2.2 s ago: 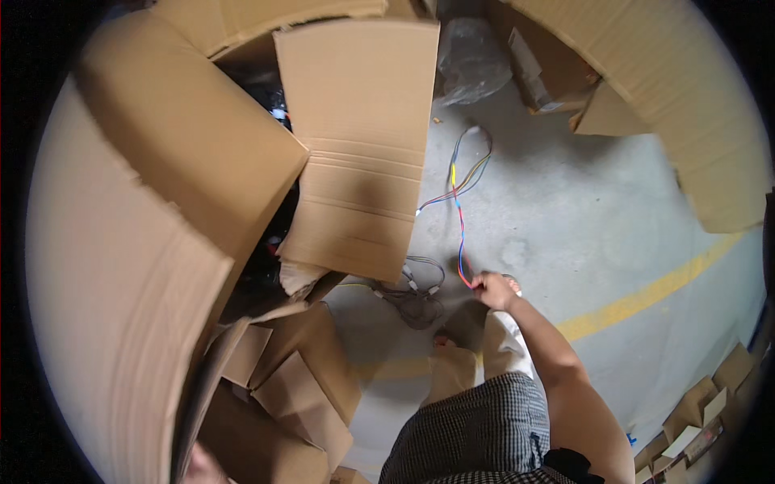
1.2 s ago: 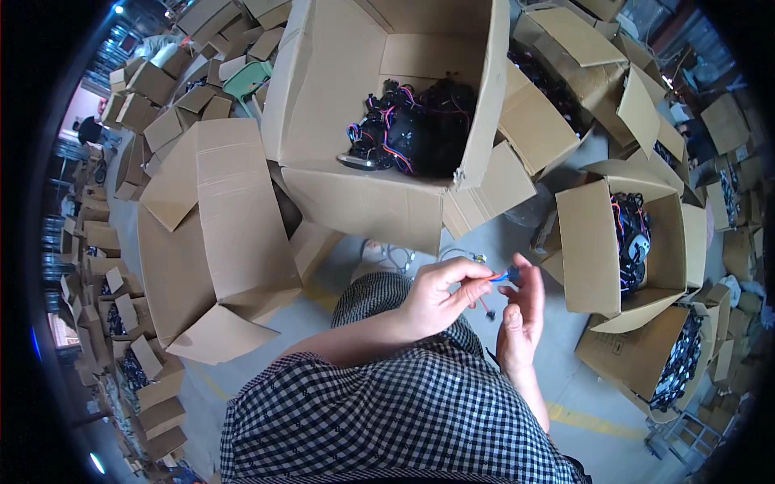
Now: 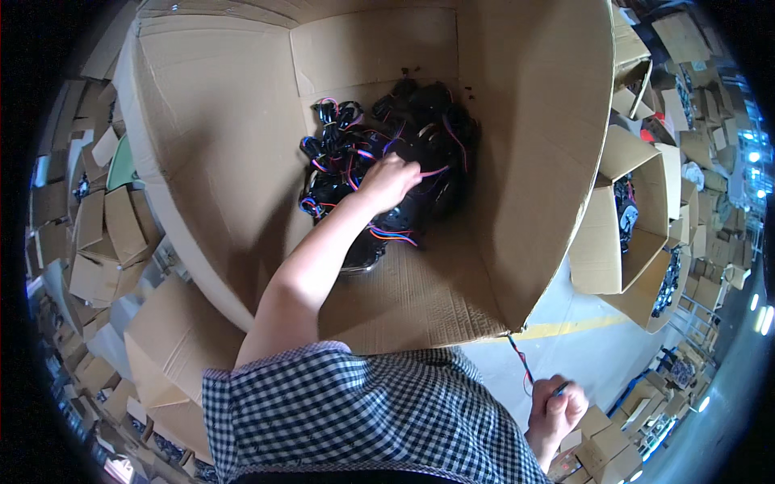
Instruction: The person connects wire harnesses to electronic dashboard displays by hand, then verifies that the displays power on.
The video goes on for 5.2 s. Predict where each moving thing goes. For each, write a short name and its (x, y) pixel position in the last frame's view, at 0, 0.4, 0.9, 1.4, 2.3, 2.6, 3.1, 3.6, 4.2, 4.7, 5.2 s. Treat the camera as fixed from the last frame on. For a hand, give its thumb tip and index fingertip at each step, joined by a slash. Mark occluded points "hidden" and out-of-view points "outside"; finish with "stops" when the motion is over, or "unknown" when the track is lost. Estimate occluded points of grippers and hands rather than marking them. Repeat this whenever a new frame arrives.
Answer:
multicolored test wire harness: (528, 373) (483, 310) (447, 332) (440, 336) (426, 336) (449, 340) (450, 321) (457, 349) (458, 349) (462, 353) (501, 373)
black dashboard display with bundled cable: (427, 143) (415, 195) (422, 189) (413, 183) (406, 174) (407, 173) (419, 175) (420, 183) (419, 187) (422, 177) (428, 178)
left hand: (414, 182)/(409, 177) (395, 287)/(401, 282) (416, 331)/(425, 314) (425, 342)/(415, 328) (417, 346)/(409, 334) (436, 254)/(432, 234) (419, 255)/(430, 245) (427, 292)/(436, 278) (431, 306)/(438, 292) (430, 301)/(442, 288) (440, 327)/(450, 319)
right hand: (558, 402)/(548, 395) (487, 318)/(480, 332) (455, 329)/(448, 344) (436, 330)/(441, 344) (425, 336)/(428, 344) (406, 345)/(414, 343) (469, 306)/(475, 293) (477, 325)/(482, 311) (462, 316)/(457, 310) (479, 371)/(471, 360) (510, 399)/(501, 393)

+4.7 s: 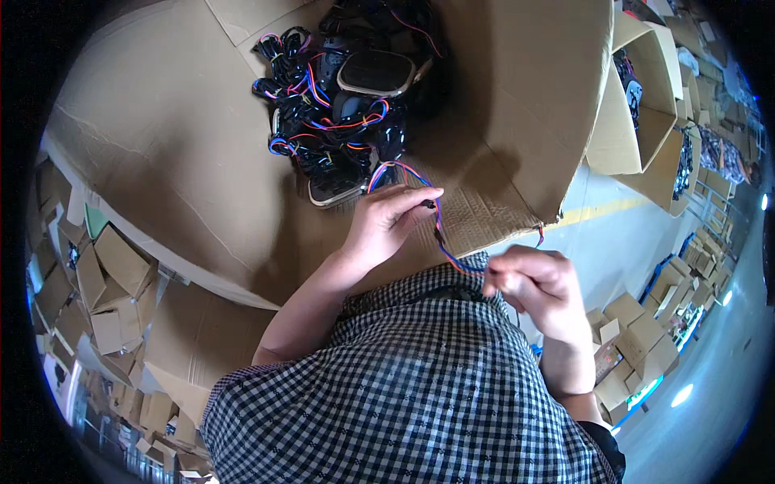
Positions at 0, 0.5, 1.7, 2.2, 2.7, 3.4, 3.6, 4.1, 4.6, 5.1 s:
multicolored test wire harness: (475, 271) (530, 283) (440, 254) (438, 242) (435, 239) (428, 246) (428, 248) (424, 251) (424, 254) (417, 260)
left hand: (427, 213)/(436, 193) (447, 241)/(457, 228) (402, 205)/(405, 190) (404, 195)/(408, 175) (402, 195)/(405, 174) (417, 209)/(412, 198) (415, 209)/(410, 201) (414, 223)/(410, 217) (411, 234)/(407, 231) (392, 151)/(358, 115)
right hand: (501, 291)/(488, 278) (546, 313)/(534, 307) (431, 189)/(419, 190) (436, 183)/(428, 170) (431, 185)/(425, 173) (422, 208)/(413, 196) (425, 211)/(417, 199) (425, 211)/(417, 212) (423, 223)/(418, 230) (420, 249)/(409, 245)

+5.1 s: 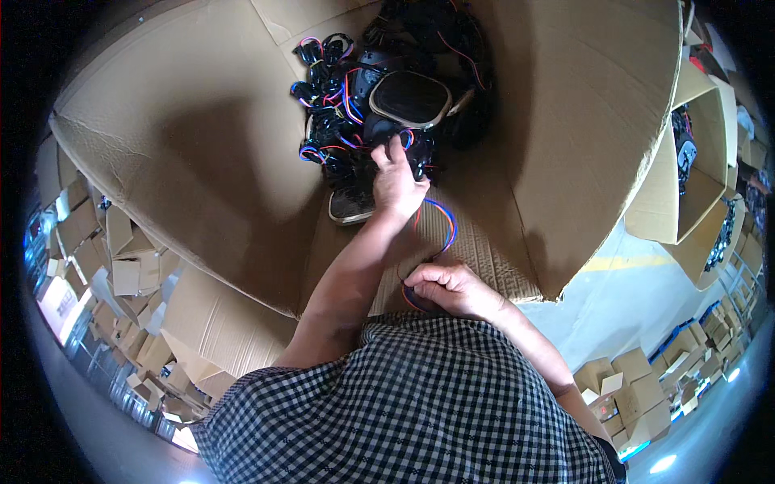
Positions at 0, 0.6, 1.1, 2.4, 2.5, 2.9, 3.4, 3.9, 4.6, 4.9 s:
multicolored test wire harness: (412, 299) (399, 308) (399, 301) (440, 313) (443, 315) (434, 277) (432, 284) (418, 278) (487, 272) (496, 283)
black dashboard display with bundled cable: (409, 99) (370, 124) (362, 125) (324, 207) (337, 203) (356, 269) (364, 269) (350, 274) (158, 188) hidden
left hand: (421, 178)/(393, 136) (365, 198)/(357, 168) (375, 203)/(351, 166) (302, 294)/(293, 251) (305, 294)/(295, 252) (325, 350)/(311, 278) (360, 351)/(351, 282) (323, 325)/(310, 275) (138, 213)/(140, 209) (178, 183)/(165, 175)
right hand: (417, 290)/(408, 283) (401, 306)/(393, 298) (406, 314)/(398, 299) (457, 315)/(445, 306) (456, 315)/(444, 307) (413, 234)/(405, 228) (364, 254)/(337, 237) (421, 288)/(409, 266) (503, 254)/(482, 245) (478, 287)/(475, 272)

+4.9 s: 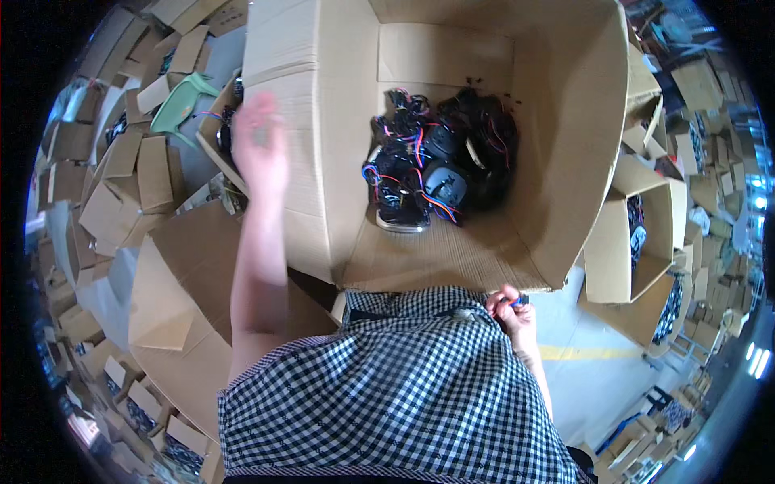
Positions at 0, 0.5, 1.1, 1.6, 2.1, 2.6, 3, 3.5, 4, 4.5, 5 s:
multicolored test wire harness: (516, 301) (487, 326) (461, 299) (453, 303) (445, 294) (438, 291) (443, 298) (446, 305) (422, 308) (439, 303) (438, 295)
black dashboard display with bundled cable: (444, 185) (415, 182) (432, 197) (439, 201) (440, 199) (441, 197) (442, 198) (441, 198) (443, 199) (433, 206) (443, 200)
left hand: (283, 118)/(275, 104) (427, 227)/(431, 222) (410, 274)/(408, 264) (422, 283)/(425, 274) (421, 292)/(423, 277) (420, 291)/(421, 277) (417, 291)/(418, 278) (416, 290)/(418, 276) (410, 293)/(408, 285) (442, 273)/(438, 269) (429, 267)/(431, 268)
right hand: (501, 305)/(498, 294) (491, 326)/(492, 306) (471, 291)/(462, 299) (446, 283)/(446, 300) (441, 287)/(440, 302) (435, 284)/(441, 296) (435, 282)/(437, 299) (434, 284)/(436, 301) (420, 305)/(422, 310) (450, 296)/(445, 284) (450, 288)/(457, 273)

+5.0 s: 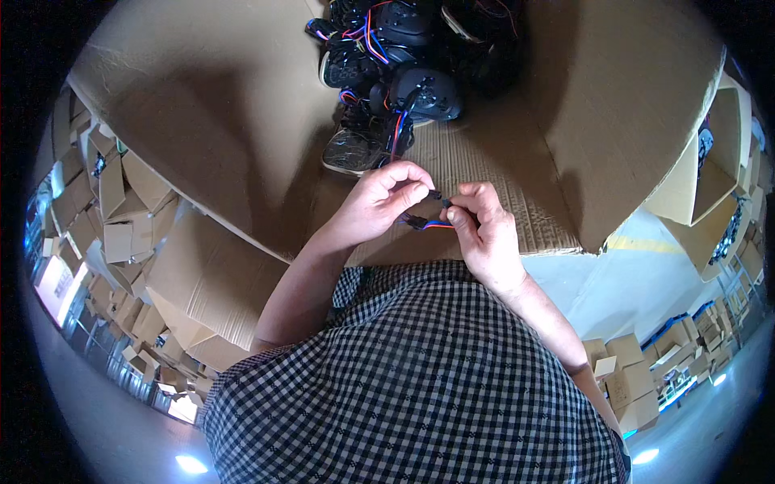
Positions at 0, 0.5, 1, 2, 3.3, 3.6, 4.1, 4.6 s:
multicolored test wire harness: (440, 224) (437, 225) (439, 230) (440, 240) (464, 241) (462, 243) (494, 246) (444, 274)
black dashboard display with bundled cable: (425, 94) (422, 96) (418, 94) (422, 94) (433, 93) (434, 92) (186, 128) (329, 210)
left hand: (424, 188)/(428, 187) (427, 194)/(428, 193) (426, 207)/(431, 206) (426, 222)/(432, 215) (401, 100)/(391, 84) (408, 127)/(416, 114) (178, 199)/(194, 146) (305, 245)/(343, 231)
right hand: (455, 212)/(461, 191) (451, 212)/(453, 195) (451, 213)/(449, 203) (448, 221)/(447, 218) (475, 224)/(469, 212) (467, 229)/(461, 217) (495, 232)/(488, 223) (452, 268)/(444, 264)

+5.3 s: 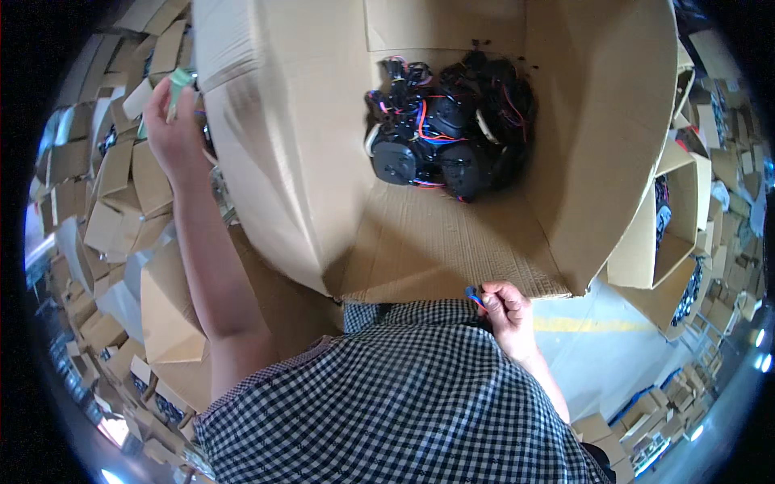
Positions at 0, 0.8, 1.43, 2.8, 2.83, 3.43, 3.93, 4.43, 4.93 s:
multicolored test wire harness: (477, 301) (505, 297) (504, 295) (494, 302) (494, 303) (489, 281) (493, 285) stops
black dashboard display with bundled cable: (465, 168) (462, 178) (462, 208) (464, 225) (466, 226) (455, 220) (460, 215) (458, 211) (457, 209)
left hand: (195, 95)/(180, 89) (460, 156)/(456, 153) (478, 292)/(483, 286) (466, 310)/(478, 292) (459, 316)/(474, 298) (466, 283)/(467, 266) (476, 276)/(478, 268) stops
right hand: (485, 296)/(480, 292) (516, 295)/(513, 290) (512, 296)/(510, 286) (502, 293)/(498, 289) (501, 293)/(498, 288) (493, 278)/(489, 275) (499, 278)/(493, 266) stops

